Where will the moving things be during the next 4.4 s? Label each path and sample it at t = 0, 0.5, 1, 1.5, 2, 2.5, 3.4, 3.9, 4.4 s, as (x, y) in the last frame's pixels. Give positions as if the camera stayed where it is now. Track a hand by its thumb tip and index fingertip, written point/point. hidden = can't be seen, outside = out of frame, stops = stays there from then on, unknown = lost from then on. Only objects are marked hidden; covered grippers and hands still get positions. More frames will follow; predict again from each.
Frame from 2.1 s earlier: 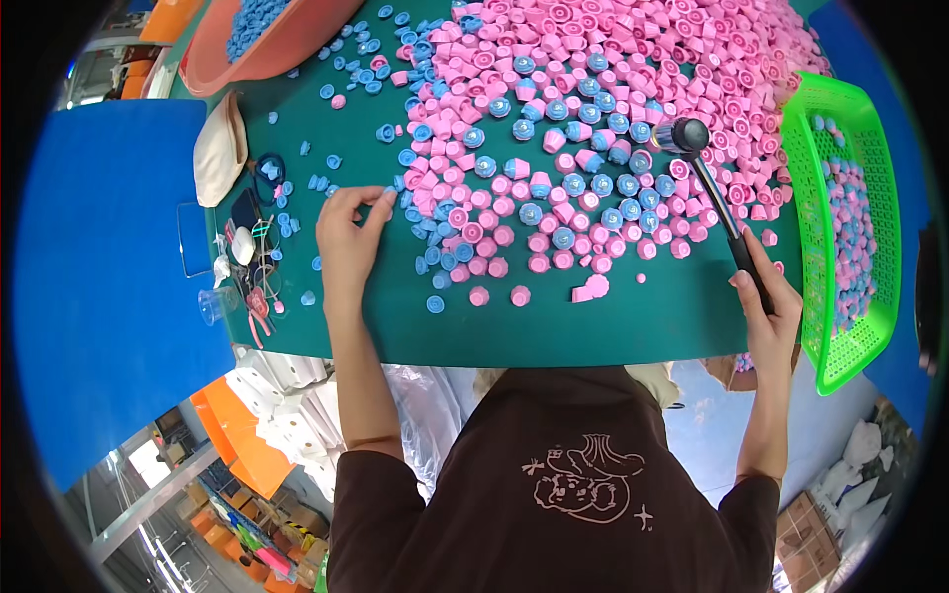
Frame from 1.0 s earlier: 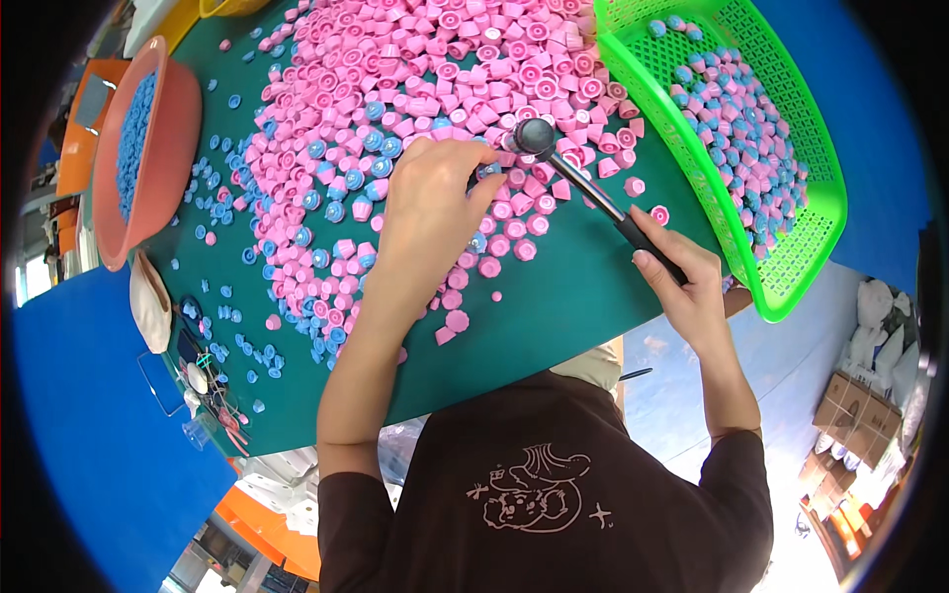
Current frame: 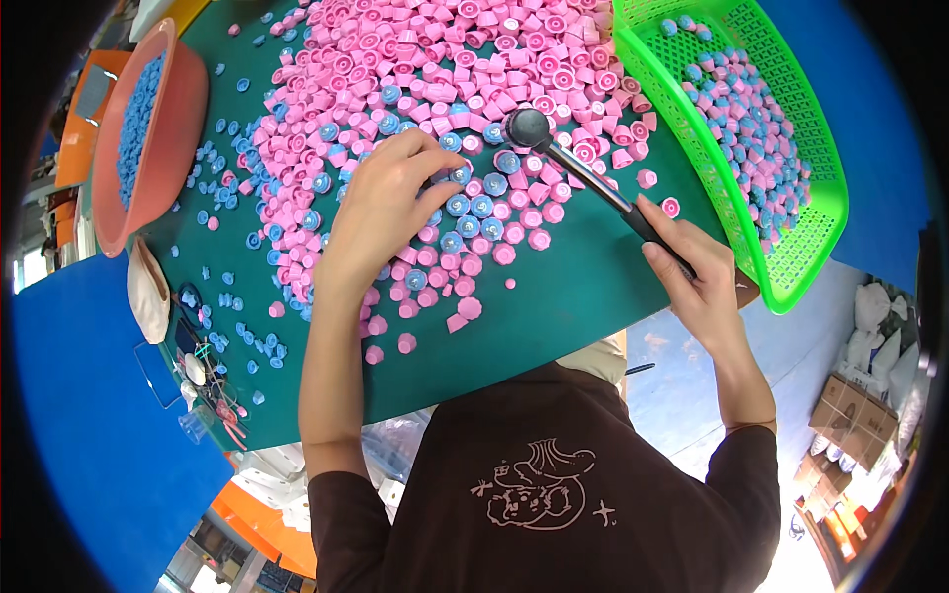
small black-handled mallet: (596, 185) (599, 183) (603, 184) (607, 184) (601, 192) (620, 171) (594, 187) (555, 199) (599, 154)
left hand: (456, 187)/(455, 168) (460, 166)/(458, 151) (509, 172)/(513, 144) (507, 170)/(511, 146) (473, 155)/(470, 139) (478, 174)/(467, 158) (456, 180)/(456, 160) (405, 190)/(398, 156) (264, 327)/(254, 324)
right hand: (647, 251)/(640, 202) (644, 248)/(641, 198) (647, 249)/(645, 199) (650, 251)/(651, 201) (647, 258)/(643, 206) (650, 239)/(650, 190) (635, 252)/(634, 202) (611, 260)/(602, 208) (633, 219)/(630, 175)

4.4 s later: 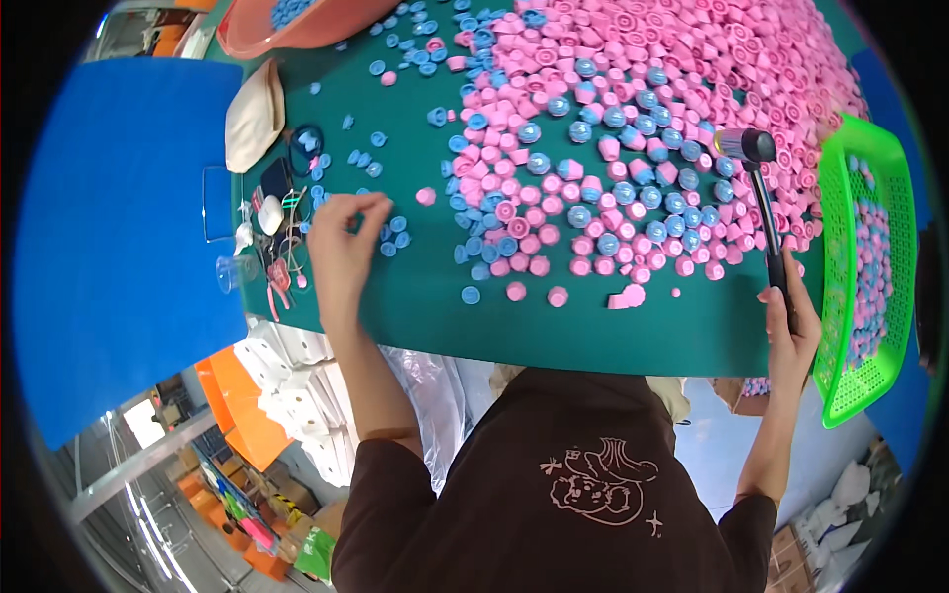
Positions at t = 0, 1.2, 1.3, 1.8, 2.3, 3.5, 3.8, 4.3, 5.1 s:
small black-handled mallet: (770, 225) (781, 247) (767, 247) (777, 253) (767, 257) (778, 259) (769, 255) (773, 256) (775, 248)
blue plastic cap: hidden (713, 174) (727, 155) (730, 173) (731, 187) stops
blue plastic cap: hidden hidden hidden hidden hidden (471, 230) (477, 230) (463, 223) (653, 201)
left hand: (386, 208)/(376, 200) (690, 181)/(694, 159) (710, 165)/(711, 140) (712, 180)/(716, 157) (717, 195)/(721, 172) (465, 237)/(455, 225) (471, 240)/(464, 225) (457, 236)/(449, 217) (633, 211)/(635, 182)
right hand: (770, 291)/(782, 255) (777, 314)/(795, 278) (773, 308)/(788, 272) (779, 318)/(797, 279) (770, 322)/(788, 284) (779, 326)/(791, 291) (775, 322)/(786, 286) (776, 325)/(791, 288) (774, 314)/(790, 275)

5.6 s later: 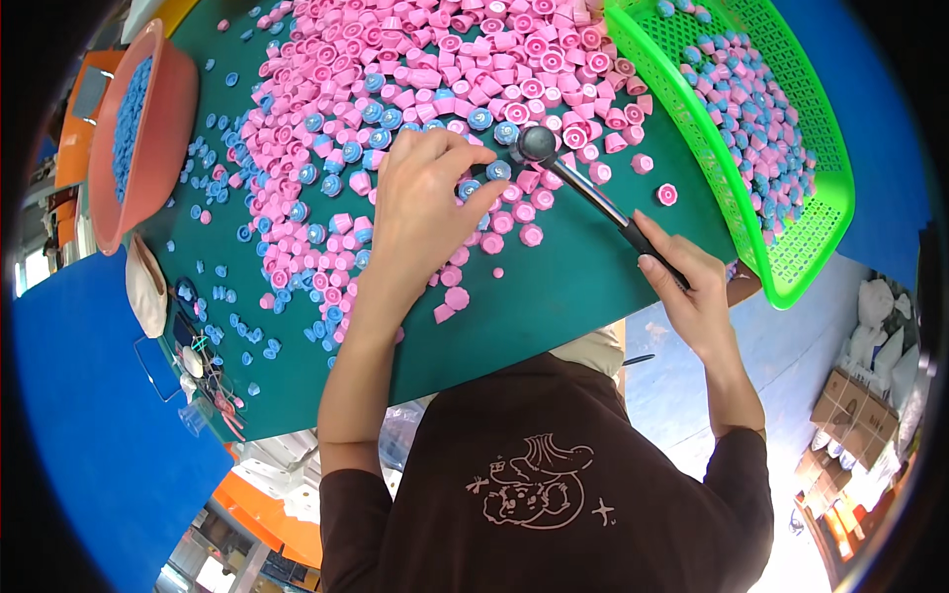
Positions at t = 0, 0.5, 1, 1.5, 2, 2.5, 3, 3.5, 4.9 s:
small black-handled mallet: (596, 199) (610, 175) (623, 158) (639, 178) (630, 188) (611, 199) (599, 237) (637, 185) (658, 174)
blue plastic cap: hidden hidden (286, 291) (271, 292) (258, 287) (328, 219) (328, 225) (506, 184) (519, 182)
left hand: (493, 185)/(484, 162) (264, 264)/(255, 258) (296, 293)/(282, 287) (274, 298)/(264, 294) (260, 293)/(252, 292) (331, 231)/(313, 209) (337, 236)/(319, 215) (504, 202)/(498, 176) (275, 282)/(264, 278)
right hand: (644, 263)/(639, 214) (651, 249)/(648, 198) (654, 234)/(656, 185) (676, 246)/(678, 195) (670, 255)/(669, 207) (655, 269)/(649, 222) (653, 291)/(646, 245) (666, 261)/(668, 212) (680, 249)/(684, 202)

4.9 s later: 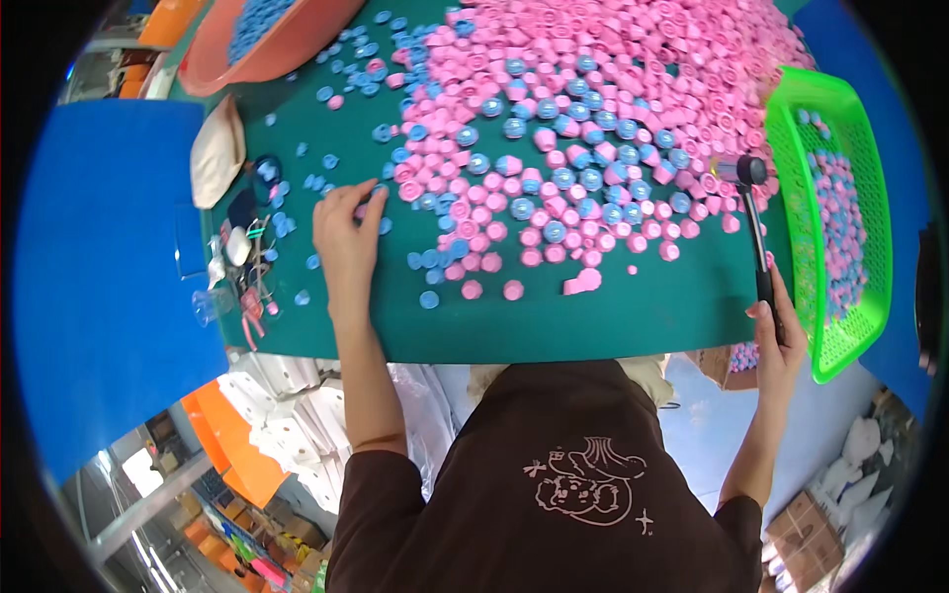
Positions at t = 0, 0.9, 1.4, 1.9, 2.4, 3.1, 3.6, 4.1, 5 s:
small black-handled mallet: (758, 242) (741, 245) (742, 252) (731, 236) (747, 228) (739, 256) (727, 262) (737, 252) (749, 254)
blue plastic cap: (378, 188) (607, 179) (700, 181) stops
blue plastic cap: hidden hidden hidden hidden hidden (615, 186) (687, 192) stops
left hand: (384, 198)/(372, 189) (587, 195)/(587, 161) (689, 193)/(693, 171) (643, 151)/(640, 121) (396, 195)/(387, 189) (593, 202)/(592, 175) (675, 203)/(677, 183) (480, 141)/(470, 127) (377, 203)/(362, 183)
right hand: (757, 306)/(769, 271) (748, 308)/(761, 271) (748, 311)/(762, 276) (746, 304)/(757, 265) (754, 289)/(764, 252) (745, 319)/(759, 283) (737, 324)/(750, 287) (745, 319)/(757, 280) (753, 316)/(765, 282)

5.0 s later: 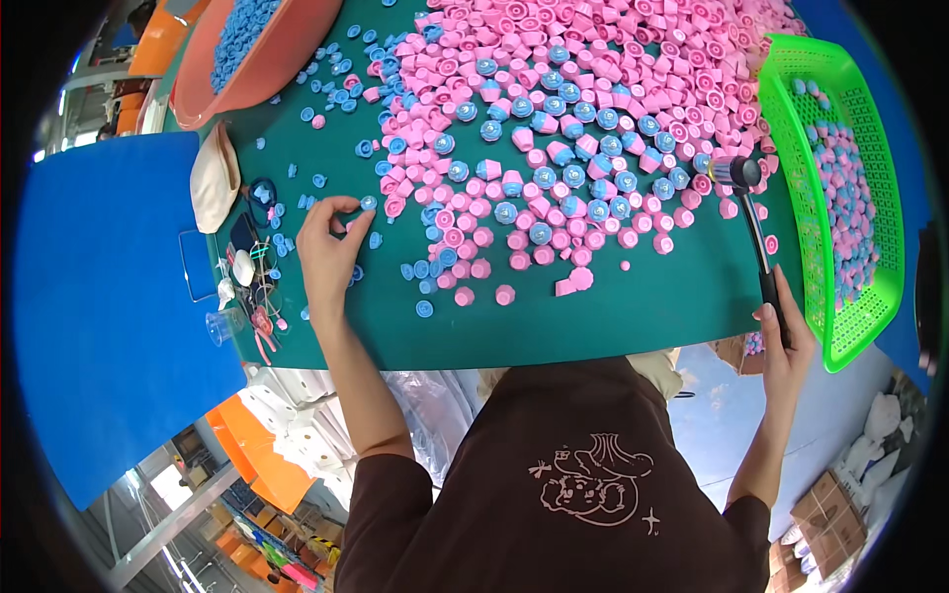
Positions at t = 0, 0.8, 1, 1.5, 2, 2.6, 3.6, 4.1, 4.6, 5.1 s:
small black-handled mallet: (758, 240) (752, 243) (749, 251) (747, 249) (784, 231) (769, 234) (741, 197) (717, 194) (756, 184) (736, 187)
blue plastic cap: (368, 203) (688, 184) (698, 184) stops
blue plastic cap: hidden hidden hidden hidden hidden (347, 227) (672, 131) (674, 132) (676, 133) hidden
left hand: (371, 215)/(356, 197) (678, 198)/(678, 169) (690, 196)/(688, 174) (693, 192)/(685, 165) (364, 210)/(354, 204) (351, 234)/(340, 225) (668, 140)/(665, 120) (575, 98)/(561, 76) (318, 205)/(311, 200) (324, 214)/(318, 208)
right hand: (764, 307)/(776, 270) (757, 312)/(770, 275) (754, 314)/(767, 278) (754, 315)/(768, 277) (777, 299)/(792, 264) (762, 300)/(778, 263) (755, 263)/(767, 220) (750, 259)/(757, 214) (769, 263)/(779, 216) (763, 259)/(768, 215)

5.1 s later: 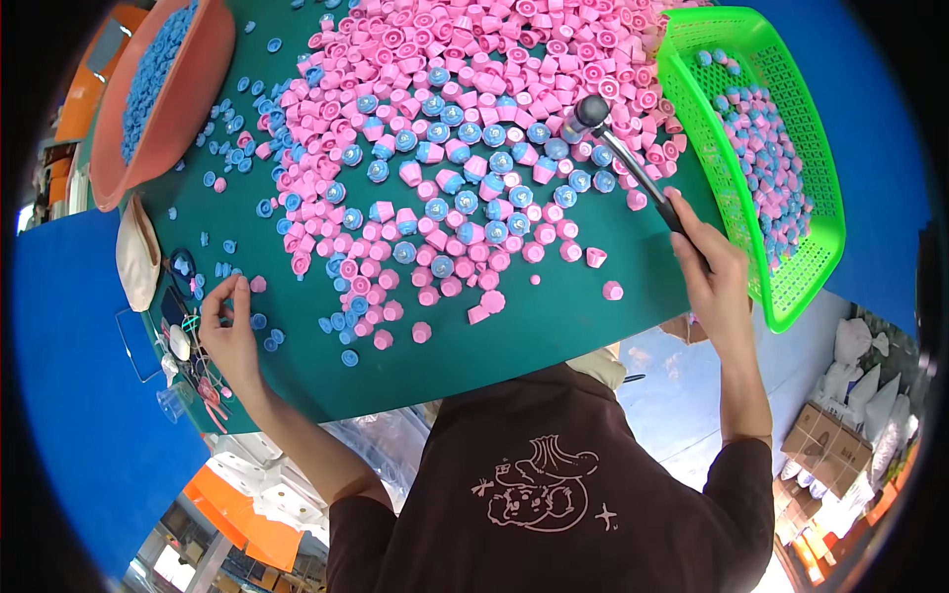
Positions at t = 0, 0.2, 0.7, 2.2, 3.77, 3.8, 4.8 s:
small black-handled mallet: (638, 175) (649, 158) (655, 170) (647, 168) (669, 193) (672, 195) (663, 222)
blue plastic cap: hidden hidden (236, 252) (578, 112) stops
blue plastic cap: hidden hidden hidden hidden (538, 167) (563, 159) (576, 134)
left hand: (239, 284)/(234, 279) (236, 296)/(231, 290) (235, 254)/(226, 254) (580, 125)/(571, 104) (495, 185)/(487, 155) (540, 177)/(537, 147) (563, 153)/(559, 122)
right hand: (679, 240)/(676, 195) (685, 233)/(684, 185) (680, 233)/(683, 190) (675, 232)/(678, 189) (686, 252)/(695, 213) (687, 257)/(695, 217) (689, 286)/(697, 245)

